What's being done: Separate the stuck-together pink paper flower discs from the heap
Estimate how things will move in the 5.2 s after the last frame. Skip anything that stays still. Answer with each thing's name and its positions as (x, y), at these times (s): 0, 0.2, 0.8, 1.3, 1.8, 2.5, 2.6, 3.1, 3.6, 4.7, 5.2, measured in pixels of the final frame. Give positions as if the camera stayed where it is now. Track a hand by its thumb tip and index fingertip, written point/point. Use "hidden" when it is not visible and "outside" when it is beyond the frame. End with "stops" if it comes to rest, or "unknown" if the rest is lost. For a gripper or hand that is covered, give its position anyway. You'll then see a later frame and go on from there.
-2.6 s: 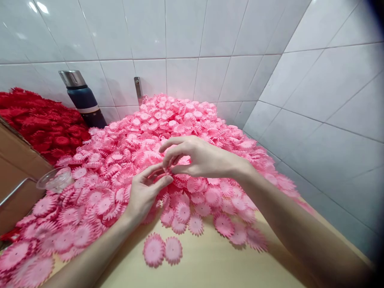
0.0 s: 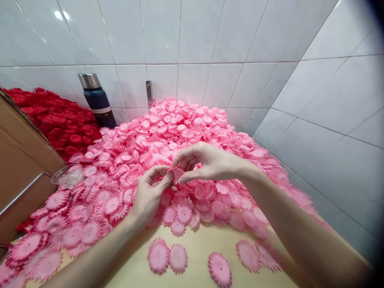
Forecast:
pink paper flower disc stack: (177, 175) (176, 176) (173, 170) (170, 174) (170, 175) (172, 169) (173, 167) (171, 167) (171, 172) (165, 169) (168, 168)
left hand: (173, 173)/(172, 171) (175, 173)/(170, 174) (172, 172)/(169, 170) (176, 178)/(173, 164) (175, 175)/(176, 166) (171, 173)/(171, 174) (171, 173)/(171, 171) (171, 172)/(172, 166) (176, 175)/(173, 173) (166, 170)/(165, 174) (169, 171)/(166, 168)
right hand: (180, 186)/(176, 177) (180, 193)/(175, 175) (176, 183)/(174, 177) (180, 180)/(171, 186) (177, 184)/(167, 182) (172, 178)/(170, 169) (173, 171)/(171, 166) (170, 166)/(170, 161) (168, 175)/(184, 172) (190, 146)/(189, 145) (176, 167)/(182, 159)

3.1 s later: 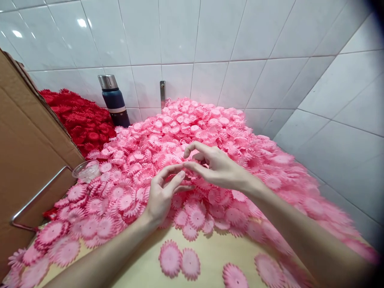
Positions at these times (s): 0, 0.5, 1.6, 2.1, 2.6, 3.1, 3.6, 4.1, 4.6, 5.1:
pink paper flower disc stack: (185, 167) (186, 173) (179, 169) (183, 168) (182, 174) (181, 171) (184, 176) (185, 173) (185, 177) (186, 178)
left hand: (185, 173)/(186, 167) (190, 177)/(188, 174) (180, 170)/(179, 175) (183, 172)/(180, 169) (190, 177)/(188, 175) (182, 171)/(180, 175) (190, 179)/(178, 177) (190, 177)/(186, 177) (191, 178)/(188, 179) (193, 183)/(187, 178)
right hand: (185, 167)/(185, 161) (182, 176)/(199, 173) (206, 147)/(205, 145) (190, 168)/(198, 160) (181, 172)/(195, 168) (193, 168)/(205, 162) (202, 162)/(208, 159) (186, 170)/(201, 166) (189, 181)/(201, 172) (202, 168)/(208, 164)

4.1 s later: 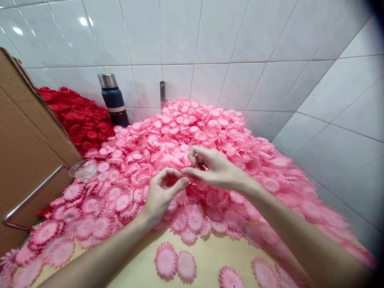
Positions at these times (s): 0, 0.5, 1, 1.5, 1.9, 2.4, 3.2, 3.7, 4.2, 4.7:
left hand: (188, 178)/(184, 178) (189, 180)/(186, 180) (190, 184)/(185, 180) (193, 183)/(187, 186) (186, 178)/(185, 180) (187, 181)/(180, 177) (188, 179)/(188, 178) (183, 176)/(181, 176) (182, 176)/(176, 173) (188, 178)/(188, 178)
right hand: (184, 171)/(199, 167) (186, 182)/(199, 173) (200, 170)/(206, 165) (182, 180)/(198, 175) (191, 181)/(202, 171) (197, 172)/(201, 169) (180, 178)/(196, 173) (194, 159)/(201, 154) (190, 169)/(196, 164) (178, 172)/(192, 171)

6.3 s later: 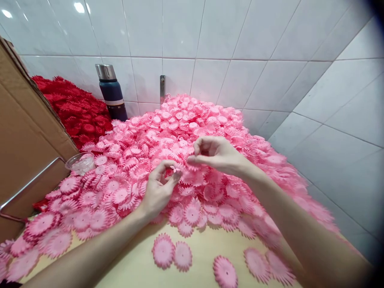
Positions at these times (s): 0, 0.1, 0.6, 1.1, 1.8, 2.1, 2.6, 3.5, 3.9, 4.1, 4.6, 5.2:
left hand: (184, 170)/(180, 171) (183, 171)/(179, 171) (186, 172)/(182, 173) (183, 170)/(182, 171) (182, 171)/(178, 170) (186, 172)/(184, 172) (180, 172)/(176, 169) (181, 170)/(180, 171) (180, 173)/(174, 166) (185, 171)/(182, 172) (185, 172)/(183, 173) (183, 170)/(179, 169)
right hand: (190, 162)/(198, 158) (196, 152)/(202, 149) (180, 169)/(196, 162) (185, 171)/(192, 164) (184, 169)/(195, 159) (180, 171)/(189, 167) (196, 154)/(197, 148) (191, 161)/(197, 156) (193, 162)/(197, 156) (185, 168)/(197, 160) (189, 171)/(196, 161) (189, 165)/(195, 156)

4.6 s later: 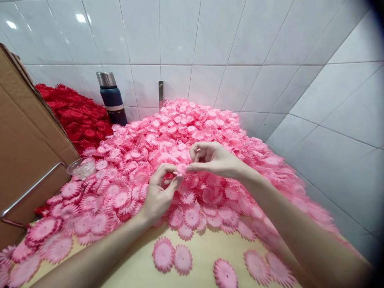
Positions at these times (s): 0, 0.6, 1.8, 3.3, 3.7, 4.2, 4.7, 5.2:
pink paper flower disc stack: (179, 172) (179, 170) (175, 169) (173, 167) (170, 168) (179, 172) (173, 168) (171, 167)
left hand: (183, 175)/(182, 176) (182, 173)/(178, 172) (179, 172)/(175, 170) (177, 170)/(175, 172) (174, 171)/(166, 167) (184, 174)/(183, 174) (177, 171)/(177, 173) (174, 170)/(169, 167)
right hand: (188, 174)/(194, 164) (187, 167)/(193, 159) (198, 155)/(202, 149) (185, 157)/(190, 152) (193, 152)/(195, 150) (179, 171)/(187, 163) (183, 163)/(188, 155) (195, 150)/(195, 150)

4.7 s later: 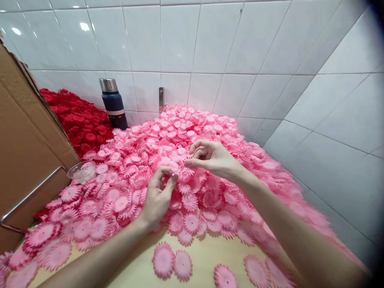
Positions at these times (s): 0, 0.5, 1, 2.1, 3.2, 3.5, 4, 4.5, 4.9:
pink paper flower disc stack: (174, 172) (172, 171) (180, 172) (178, 171) (172, 170) (182, 176) (181, 180) (167, 172) (165, 169)
left hand: (178, 175)/(177, 177) (174, 174)/(170, 171) (182, 177)/(180, 179) (175, 173)/(176, 177) (175, 173)/(171, 174) (184, 179)/(180, 180) (191, 184)/(185, 189) (175, 173)/(169, 180) (171, 171)/(163, 172)
right hand: (183, 167)/(188, 159) (195, 155)/(195, 154) (180, 170)/(192, 163) (186, 175)/(190, 169) (192, 167)/(189, 167) (184, 172)/(189, 166) (180, 181)/(186, 176) (196, 142)/(202, 142) (192, 160)/(195, 148)

